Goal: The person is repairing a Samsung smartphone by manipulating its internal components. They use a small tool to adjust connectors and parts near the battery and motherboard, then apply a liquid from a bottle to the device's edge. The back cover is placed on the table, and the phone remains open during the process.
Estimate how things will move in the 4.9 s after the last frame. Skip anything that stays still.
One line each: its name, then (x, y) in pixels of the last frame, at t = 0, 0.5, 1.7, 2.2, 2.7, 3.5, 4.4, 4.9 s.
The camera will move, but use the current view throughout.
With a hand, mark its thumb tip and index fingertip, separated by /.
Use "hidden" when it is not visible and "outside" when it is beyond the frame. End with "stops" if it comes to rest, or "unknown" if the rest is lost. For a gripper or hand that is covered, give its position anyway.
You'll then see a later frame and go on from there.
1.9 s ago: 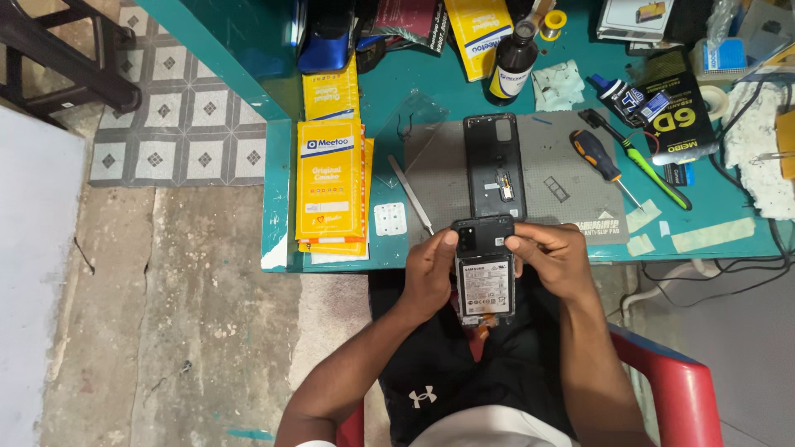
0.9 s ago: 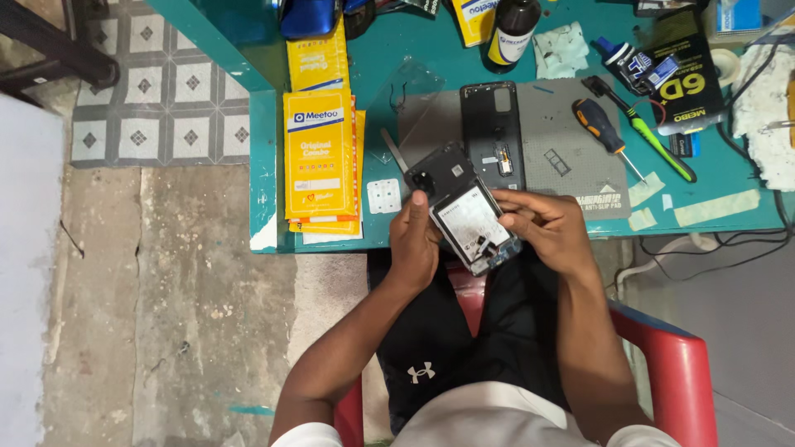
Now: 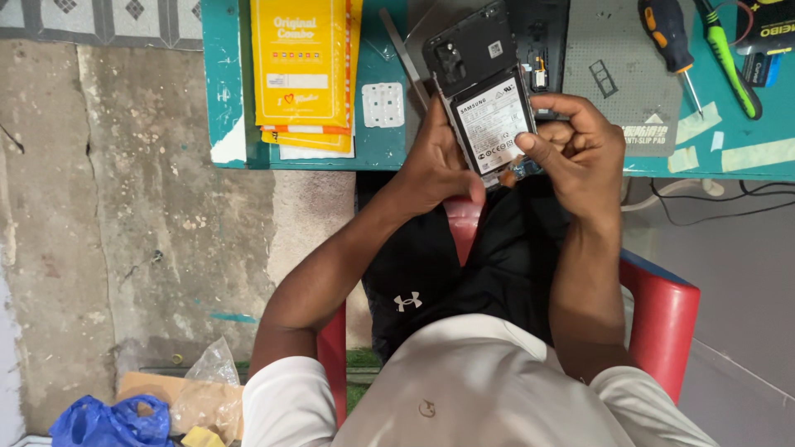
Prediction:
opened Samsung smartphone: (482, 99) (481, 103) (468, 112) (472, 126) stops
left hand: (486, 189)/(467, 75) (503, 159)/(480, 81) (488, 146)/(480, 91) (487, 159)/(479, 105) (483, 157)/(476, 109) stops
right hand: (524, 138)/(534, 103) (518, 142)/(531, 105) (498, 164)/(518, 113) (493, 177)/(506, 131) stops

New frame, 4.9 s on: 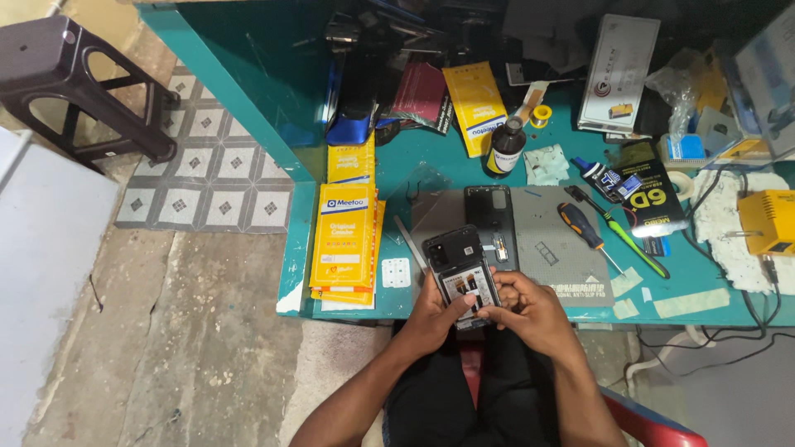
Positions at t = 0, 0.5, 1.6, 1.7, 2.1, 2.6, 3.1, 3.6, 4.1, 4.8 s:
left hand: (471, 296)/(465, 265) (472, 297)/(464, 265) (473, 299)/(467, 267) (472, 298)/(465, 266) (475, 299)/(466, 267) (472, 298)/(464, 267) (475, 299)/(467, 266) (476, 296)/(469, 264) (475, 294)/(465, 271) (463, 297)/(456, 282)
right hand: (479, 310)/(481, 276) (478, 310)/(480, 276) (481, 311)/(485, 275) (479, 310)/(485, 274) (481, 309)/(485, 272) (480, 310)/(484, 274) (484, 310)/(487, 275) (492, 313)/(495, 282) (499, 297)/(498, 272) (489, 315)/(494, 279)

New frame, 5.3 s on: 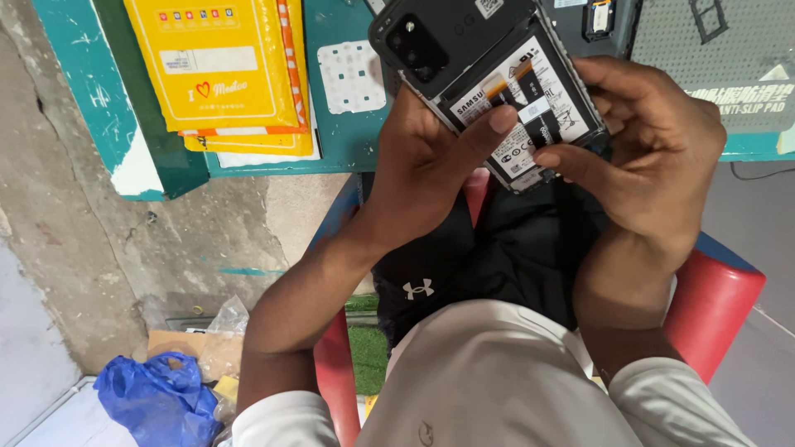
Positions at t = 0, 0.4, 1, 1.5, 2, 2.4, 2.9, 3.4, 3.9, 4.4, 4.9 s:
opened Samsung smartphone: (494, 77) (491, 78) (503, 95) (516, 98) (532, 89) (535, 91) (529, 92) (509, 93) (506, 111) (506, 112) (498, 116)
left hand: (500, 121)/(482, 76) (493, 111)/(487, 73) (500, 120)/(501, 96) (492, 114)/(504, 116) (491, 111)/(496, 123) (508, 113)/(526, 103) (526, 110)/(510, 133) (524, 105)/(529, 94) (526, 116)/(526, 106) (518, 115)/(528, 93) (514, 117)/(517, 100)
right hand: (537, 145)/(580, 65) (540, 145)/(584, 62) (558, 113)/(593, 72) (560, 128)/(602, 88) (575, 121)/(618, 84) (571, 121)/(620, 93) (558, 127)/(611, 95) (543, 132)/(592, 94) (545, 140)/(582, 101) (541, 142)/(577, 98) (538, 142)/(574, 102)

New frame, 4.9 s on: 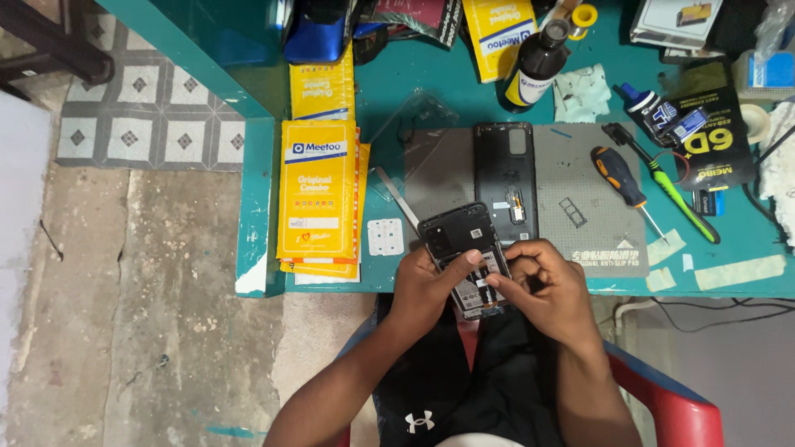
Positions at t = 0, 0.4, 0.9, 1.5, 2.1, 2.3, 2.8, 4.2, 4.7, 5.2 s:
opened Samsung smartphone: (467, 260) (469, 263) (468, 262) (473, 263) (477, 253) (478, 254) (482, 255) (483, 259) (480, 247) (479, 248)
left hand: (474, 257)/(477, 251) (475, 260)/(478, 255) (468, 258)/(478, 250) (458, 254)/(472, 244) (457, 250)/(474, 239) (458, 250)/(477, 238) (458, 249)/(478, 236) (461, 261)/(474, 236) (469, 265)/(470, 228) (467, 262)/(469, 226)
right hand: (493, 279)/(509, 255) (493, 281)/(509, 259) (492, 278)/(506, 257) (493, 276)/(506, 257) (498, 268)/(509, 248) (497, 268)/(509, 249) (501, 268)/(512, 248) (504, 268)/(512, 249) (509, 260)/(518, 243) (500, 256)/(509, 234)

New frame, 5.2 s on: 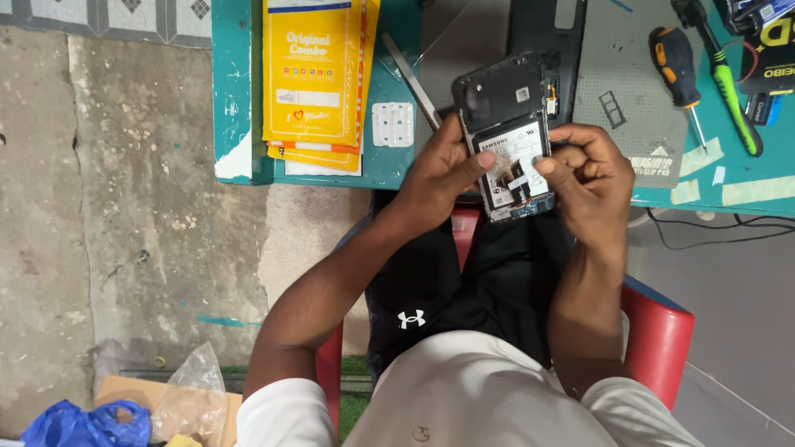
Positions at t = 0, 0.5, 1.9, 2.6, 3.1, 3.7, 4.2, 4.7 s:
opened Samsung smartphone: (506, 139) (503, 138) (475, 123) (442, 117) (449, 112) (453, 118) (459, 123) (472, 128)
small black plastic speaker cover: (551, 94) (551, 94) (551, 94) (551, 94) (571, 97) (664, 132) (647, 118) (647, 118)
left hand: (490, 156)/(493, 112) (491, 163)/(492, 110) (454, 155)/(448, 110) (416, 147)/(407, 91) (435, 138)/(425, 98) (436, 137)/(425, 102) (443, 142)/(439, 101) (465, 138)/(456, 92)
right hand: (532, 149)/(546, 121) (529, 158)/(546, 126) (590, 140)/(589, 120) (540, 146)/(584, 106) (581, 117)/(581, 111) (674, 148)/(663, 159) (626, 150)/(649, 146) (518, 188)/(539, 184)

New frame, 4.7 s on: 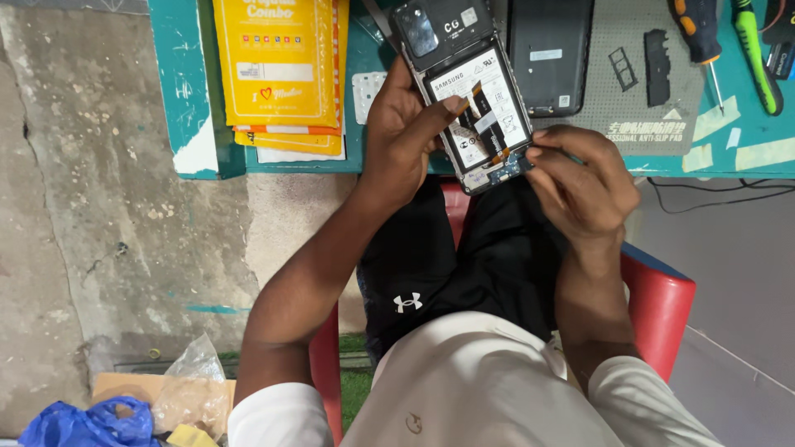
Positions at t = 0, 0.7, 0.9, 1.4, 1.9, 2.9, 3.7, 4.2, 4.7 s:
opened Samsung smartphone: (463, 89) (477, 86) (478, 85) (477, 80) (476, 91) (473, 73) (590, 212) (596, 234) (598, 234)
left hand: (456, 102)/(444, 47) (490, 144)/(437, 23) (492, 136)/(434, 25) (490, 136)/(444, 22) (484, 131)/(458, 19) (497, 143)/(493, 102) (549, 232)/(545, 210) (553, 263)/(542, 231) (551, 261)/(545, 229)
right hand: (516, 156)/(539, 151) (515, 157)/(531, 148) (512, 159)/(529, 146) (516, 160)/(522, 157) (519, 171)/(526, 161) (562, 127)/(587, 87) (599, 198)/(648, 153) (582, 238)/(665, 191) (590, 250)/(681, 185)

